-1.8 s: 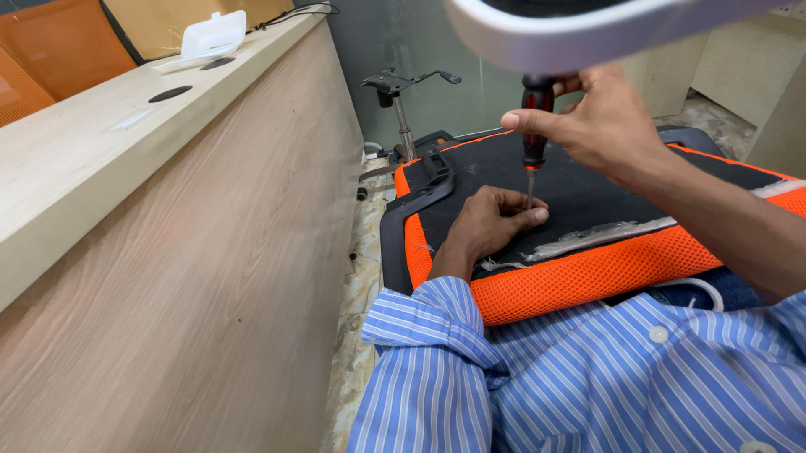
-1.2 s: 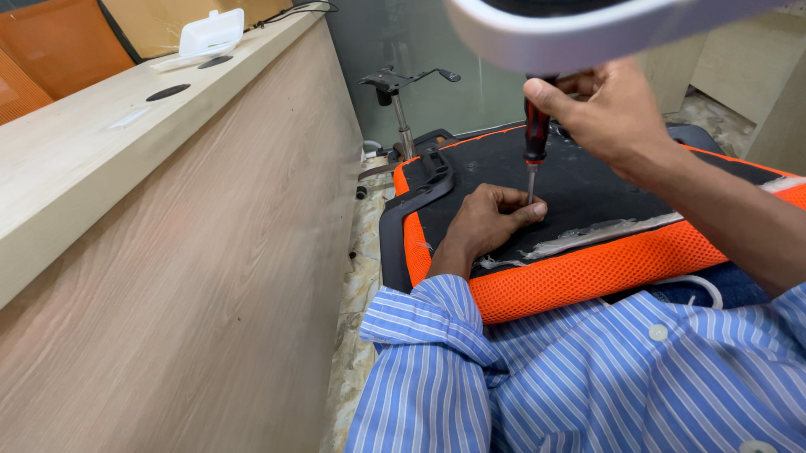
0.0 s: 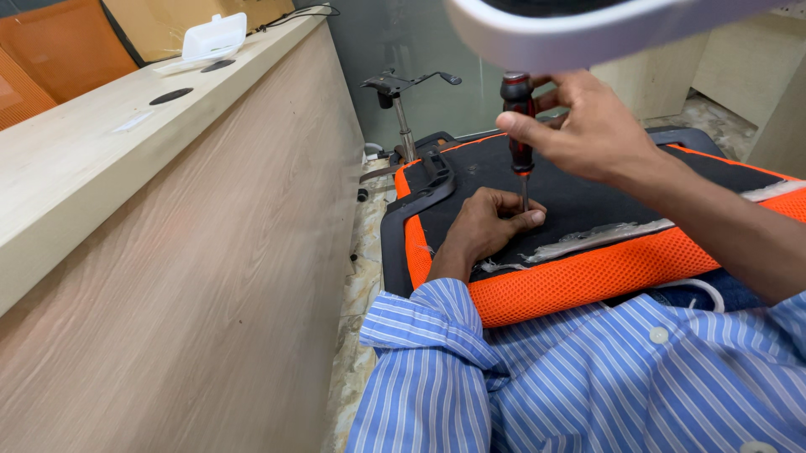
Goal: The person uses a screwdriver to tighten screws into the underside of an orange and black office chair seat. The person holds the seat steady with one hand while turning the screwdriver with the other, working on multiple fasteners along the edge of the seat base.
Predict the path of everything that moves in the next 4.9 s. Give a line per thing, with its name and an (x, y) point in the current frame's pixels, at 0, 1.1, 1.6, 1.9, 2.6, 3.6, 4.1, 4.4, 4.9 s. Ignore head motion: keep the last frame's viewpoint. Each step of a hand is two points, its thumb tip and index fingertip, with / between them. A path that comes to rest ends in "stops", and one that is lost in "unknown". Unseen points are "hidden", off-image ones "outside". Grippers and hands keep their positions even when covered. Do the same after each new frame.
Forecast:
red and black screwdriver: (520, 145) (525, 147) (531, 142) (542, 144) (547, 143) (528, 148) (535, 144) (538, 141) (527, 145)
right hand: (502, 124)/(520, 82) (505, 120)/(528, 80) (524, 106)/(525, 88) (518, 125)/(564, 69) (527, 119)/(576, 75) (515, 112)/(522, 103) (508, 122)/(555, 83) (526, 100)/(549, 84) (518, 118)/(534, 86)

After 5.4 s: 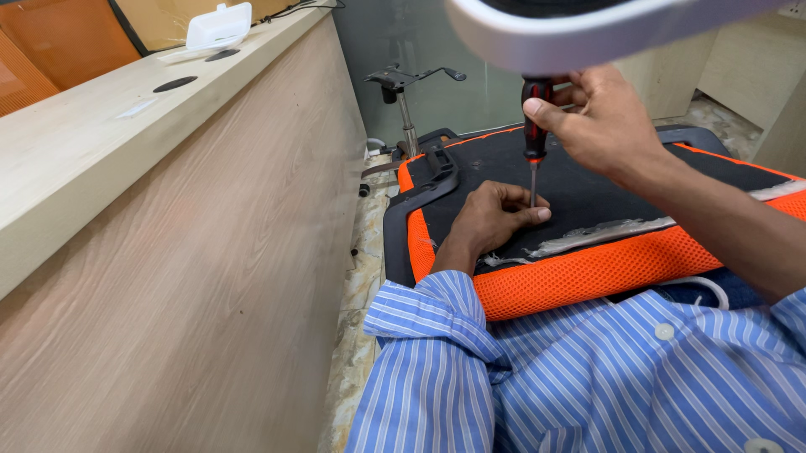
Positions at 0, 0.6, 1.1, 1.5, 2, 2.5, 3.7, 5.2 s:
right hand: (529, 108)/(537, 80) (529, 117)/(560, 86) (522, 121)/(557, 79) (531, 116)/(557, 75) (525, 104)/(539, 80) (526, 106)/(538, 80) (510, 133)/(545, 91) (531, 123)/(558, 98)

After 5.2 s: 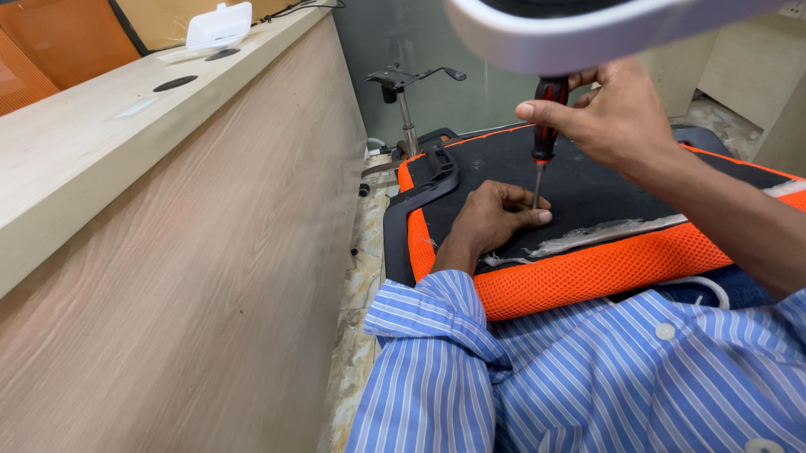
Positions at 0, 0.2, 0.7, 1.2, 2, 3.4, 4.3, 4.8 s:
right hand: (532, 122)/(559, 97) (530, 103)/(550, 70) (535, 109)/(572, 77) (537, 106)/(559, 88) (529, 108)/(555, 93) (526, 114)/(531, 63) (533, 119)/(562, 89) (533, 119)/(566, 96)

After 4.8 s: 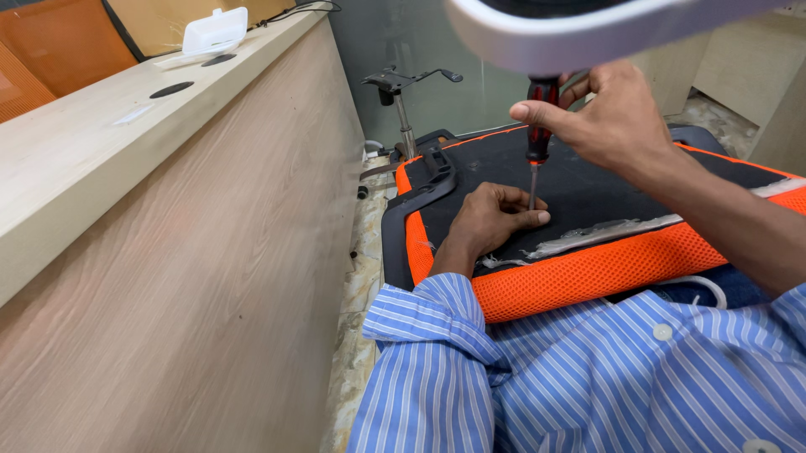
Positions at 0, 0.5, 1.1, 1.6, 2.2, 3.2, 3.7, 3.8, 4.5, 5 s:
right hand: (528, 121)/(561, 97) (530, 98)/(546, 100) (539, 94)/(534, 90) (530, 125)/(559, 74) (535, 105)/(528, 74) (529, 118)/(547, 68) (521, 129)/(542, 76) (520, 125)/(541, 76) (516, 105)/(517, 87) (535, 108)/(561, 65)

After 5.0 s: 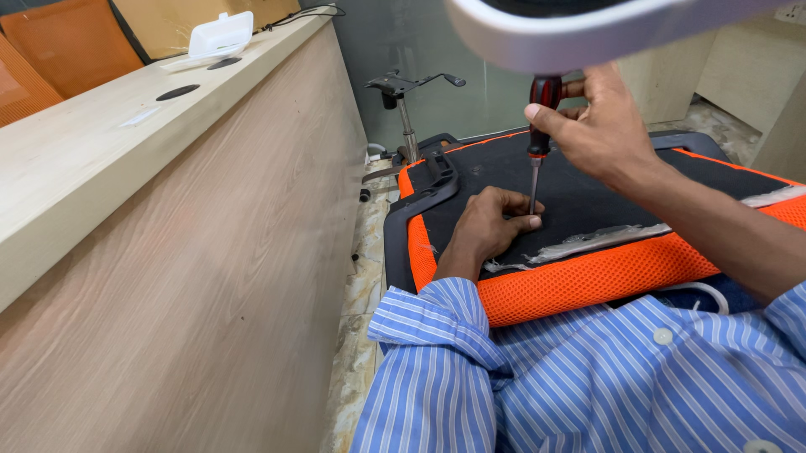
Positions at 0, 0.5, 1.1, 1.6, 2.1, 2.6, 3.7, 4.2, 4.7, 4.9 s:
right hand: (537, 116)/(564, 74) (532, 120)/(549, 78) (541, 89)/(538, 94) (530, 107)/(553, 71) (535, 119)/(557, 101) (534, 94)/(536, 81) (537, 96)/(558, 71) (548, 122)/(566, 101) (539, 104)/(542, 82) (534, 116)/(559, 104)

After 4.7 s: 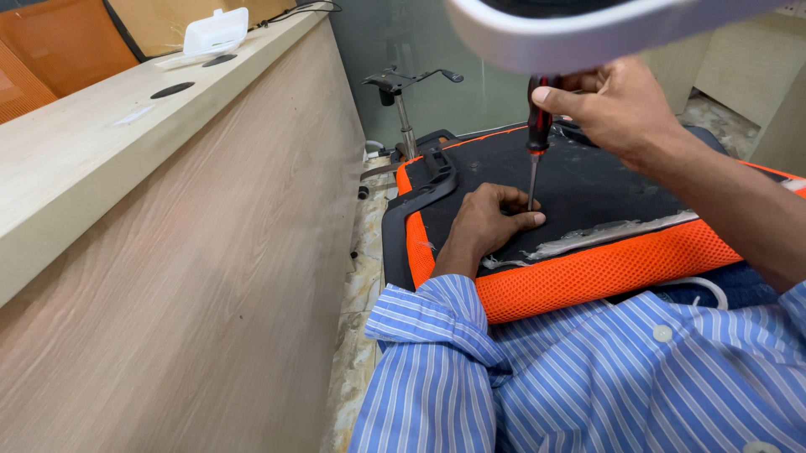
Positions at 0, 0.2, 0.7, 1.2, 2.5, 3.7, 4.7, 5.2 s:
right hand: (535, 96)/(539, 74) (531, 109)/(556, 97) (552, 75)/(551, 69) (538, 113)/(569, 85) (536, 106)/(556, 96) (533, 112)/(577, 76) (545, 85)/(543, 60) (531, 123)/(557, 92)

